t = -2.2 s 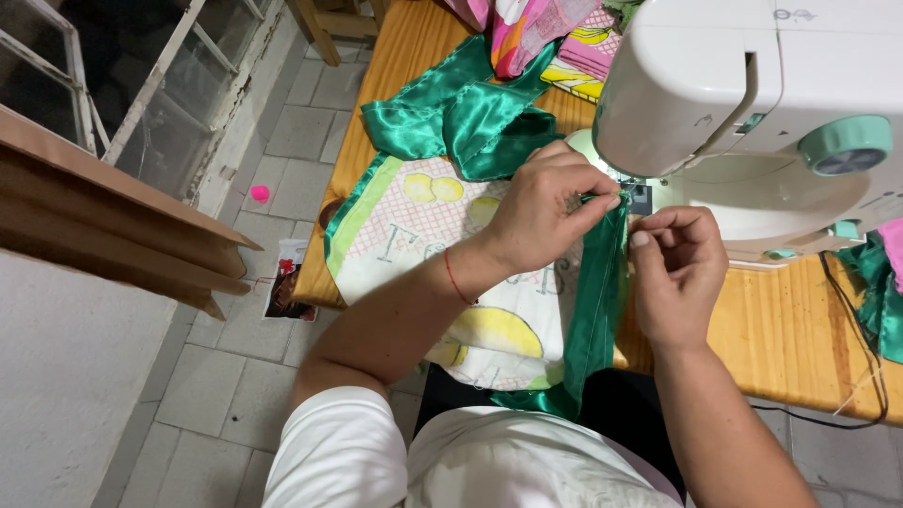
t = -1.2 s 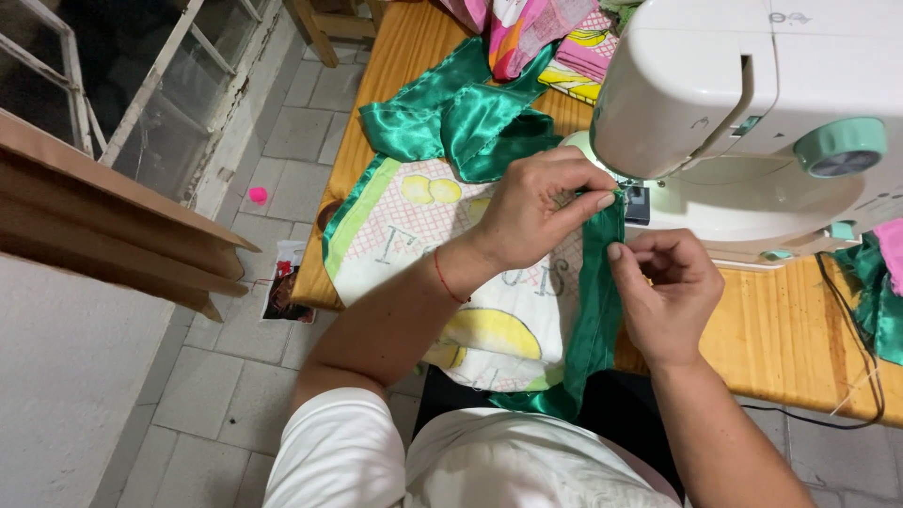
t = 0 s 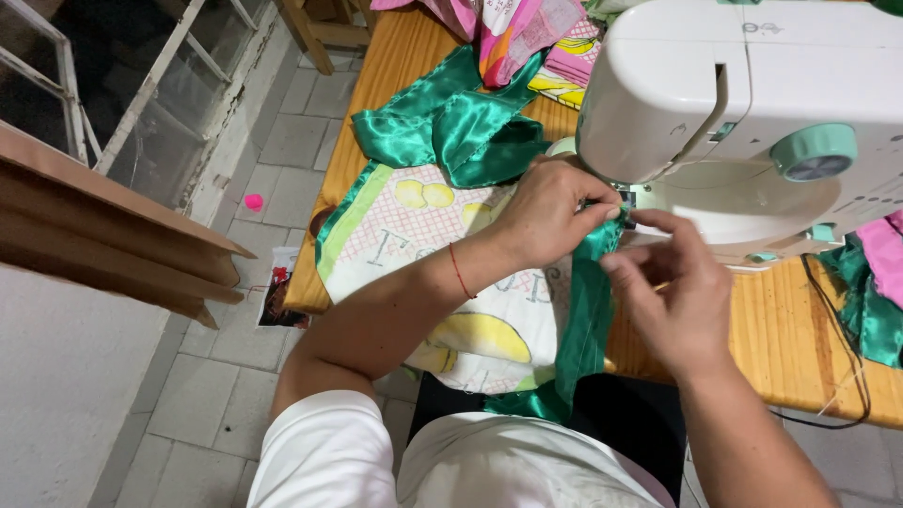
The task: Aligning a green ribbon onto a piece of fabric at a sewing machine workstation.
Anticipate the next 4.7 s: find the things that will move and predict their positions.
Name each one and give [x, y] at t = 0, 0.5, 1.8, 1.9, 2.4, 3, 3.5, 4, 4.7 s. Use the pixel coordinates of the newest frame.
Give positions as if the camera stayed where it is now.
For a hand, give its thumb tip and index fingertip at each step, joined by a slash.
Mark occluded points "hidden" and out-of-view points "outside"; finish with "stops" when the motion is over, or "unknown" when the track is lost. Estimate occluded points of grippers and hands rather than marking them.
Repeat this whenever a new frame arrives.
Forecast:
green satin ribbon: [588, 308] [590, 304] [594, 302] [594, 303] [597, 303] [590, 304] [592, 304] [595, 294] [593, 290]
left hand: [619, 207]/[616, 215] [615, 210]/[606, 218] [615, 208]/[617, 204] [613, 209]/[614, 203] [611, 210]/[605, 202] [606, 218]/[599, 218] [591, 252]/[607, 213] [588, 259]/[602, 195] [582, 261]/[603, 193]
right hand: [616, 253]/[639, 220] [649, 234]/[629, 219] [639, 212]/[622, 212] [635, 210]/[621, 212] [630, 208]/[621, 210] [640, 219]/[621, 211] [639, 233]/[621, 209] [628, 233]/[623, 190] [632, 233]/[623, 187]

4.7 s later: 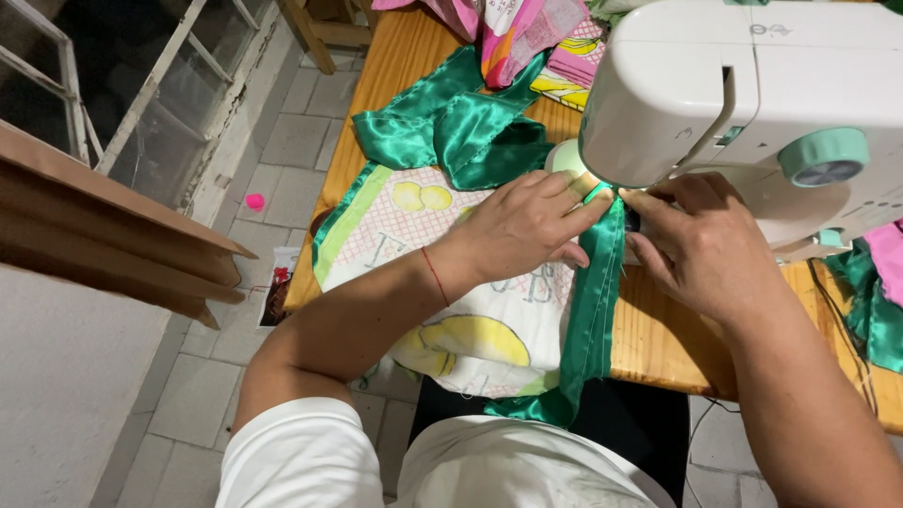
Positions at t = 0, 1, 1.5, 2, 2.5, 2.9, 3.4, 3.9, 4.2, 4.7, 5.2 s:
left hand: [584, 264]/[604, 195] [582, 259]/[602, 196] [580, 260]/[602, 196] [583, 261]/[595, 199] [594, 230]/[609, 215] [596, 230]/[605, 225] [602, 234]/[608, 231] [602, 240]/[613, 237] [604, 238]/[613, 238] [603, 240]/[618, 238] [607, 242]/[610, 246]
right hand: [633, 236]/[625, 189] [722, 174]/[710, 184] [680, 166]/[696, 152] [621, 242]/[608, 227] [622, 241]/[614, 239] [632, 241]/[627, 241] stops

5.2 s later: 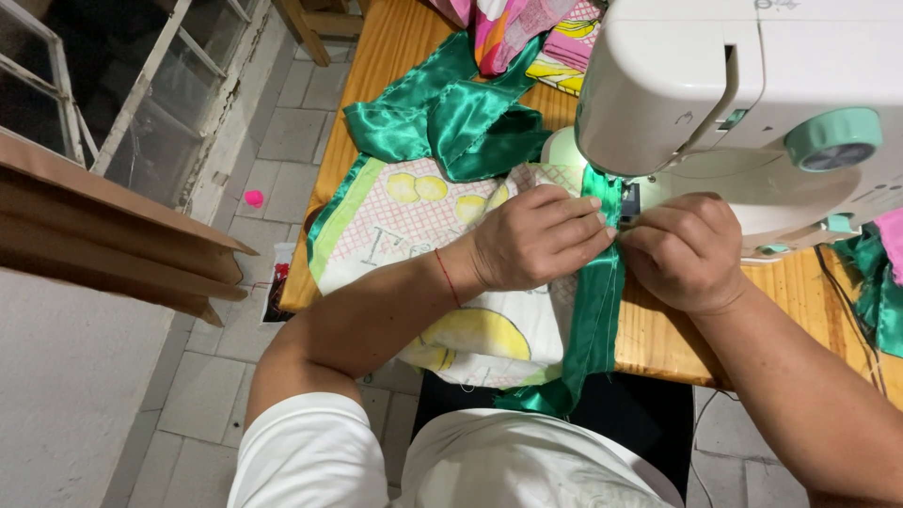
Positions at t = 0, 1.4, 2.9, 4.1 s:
left hand: [605, 232]/[608, 236] [575, 221]/[595, 181] [573, 243]/[585, 188] [573, 244]/[577, 191]
right hand: [625, 227]/[630, 232] [613, 228]/[605, 224] stops

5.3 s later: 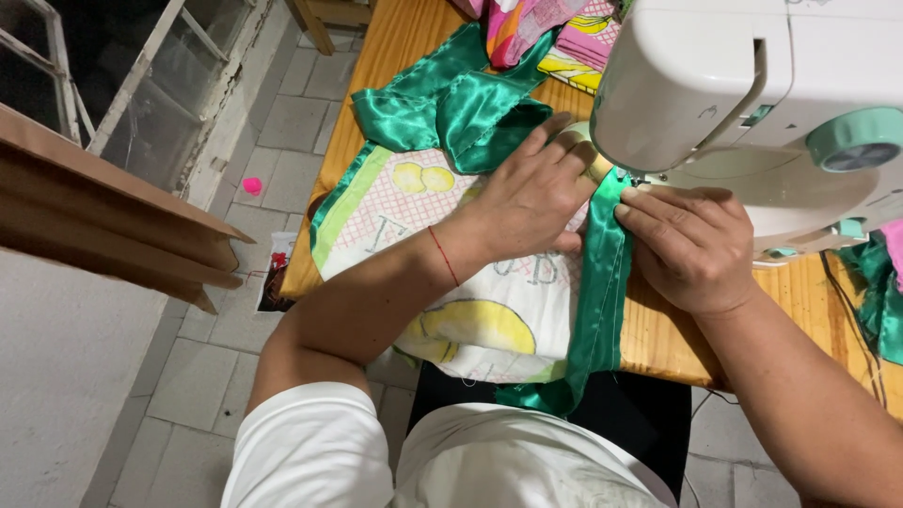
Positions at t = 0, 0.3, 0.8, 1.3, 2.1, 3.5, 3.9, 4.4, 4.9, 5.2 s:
left hand: [580, 245]/[584, 187] [578, 248]/[583, 185] [615, 226]/[617, 226] [622, 241]/[618, 245] [619, 244]/[611, 251] [627, 241]/[626, 244] [632, 230]/[630, 233] [631, 235]/[635, 236] [632, 250]/[641, 242] [622, 251]/[631, 244]
right hand: [635, 213]/[619, 209] [631, 217]/[618, 207] [641, 229]/[636, 234] [642, 227]/[647, 233] [636, 232]/[634, 235] [642, 246]/[631, 248] [638, 249]/[631, 256] [635, 251]/[631, 259] [620, 274]/[625, 271] [621, 278]/[621, 271]

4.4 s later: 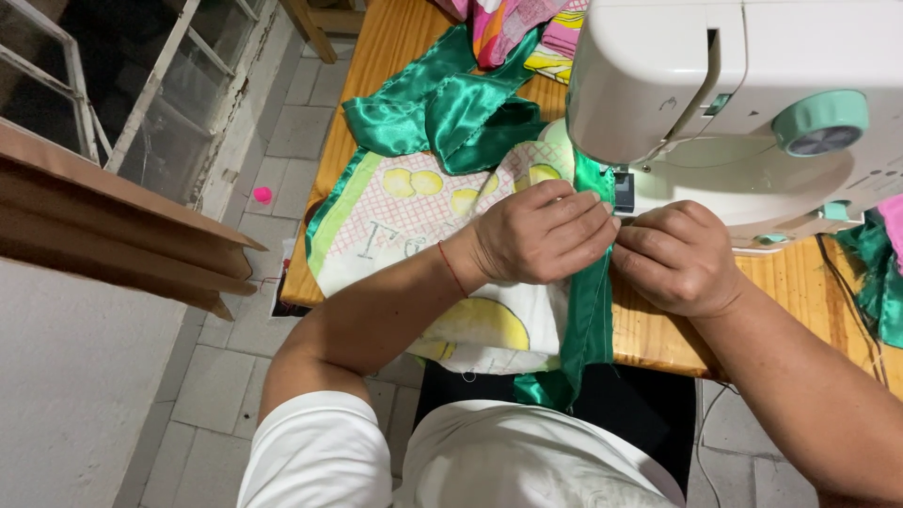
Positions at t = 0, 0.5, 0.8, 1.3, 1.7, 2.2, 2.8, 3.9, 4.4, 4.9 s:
left hand: [609, 225]/[613, 225] [609, 239]/[619, 231] [599, 241]/[611, 234] [600, 252]/[608, 245] [605, 274]/[597, 266] [568, 273]/[597, 168] [566, 255]/[590, 174] [570, 242]/[594, 163] [571, 240]/[588, 164] [568, 235]/[582, 165]
right hand: [617, 241]/[616, 249] [605, 264]/[613, 262] [605, 268]/[608, 261] [617, 239]/[620, 239] [599, 246]/[601, 243] [596, 258]/[584, 248] [594, 247]/[585, 240] [600, 237]/[585, 232] [602, 227]/[587, 226] [605, 222]/[588, 220]

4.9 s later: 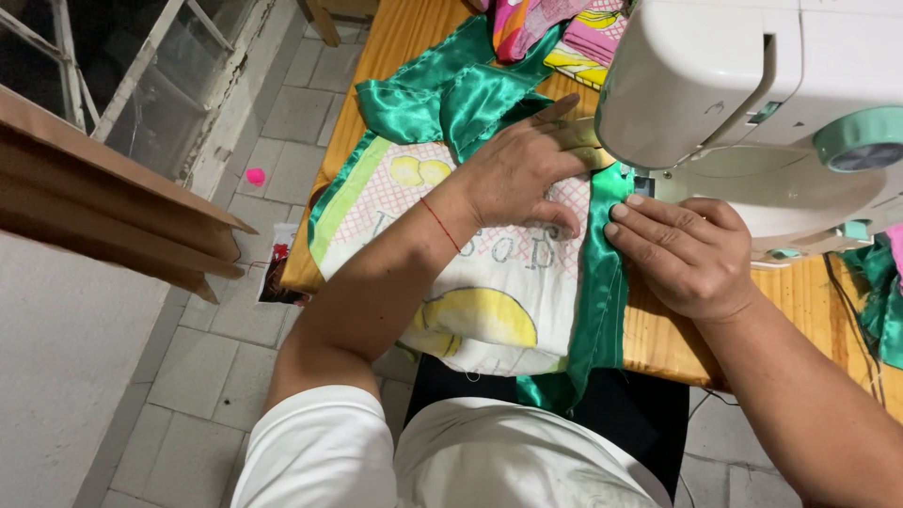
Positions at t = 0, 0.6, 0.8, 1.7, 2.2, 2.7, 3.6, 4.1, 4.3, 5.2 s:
white fruit-print fabric with green trim: [460, 246] [462, 245] [463, 245] [482, 231] [508, 237] [507, 229] [503, 225] [506, 224] [508, 224] [512, 234]
left hand: [582, 241]/[602, 171] [584, 241]/[608, 161] [585, 239]/[608, 159] [424, 139]/[424, 153] [513, 191]/[539, 174] [599, 258]/[594, 230] [601, 260]/[587, 273] [617, 263]/[607, 266] [627, 262]/[606, 270] [626, 223]/[628, 210]
right hand: [625, 231]/[608, 228] [629, 227]/[611, 222] [627, 223]/[612, 220] [630, 222]/[612, 222] [628, 226]/[621, 221] [585, 309]/[598, 292] [601, 295]/[590, 302] [629, 233]/[631, 219] [627, 224]/[623, 207] [624, 263]/[617, 262]

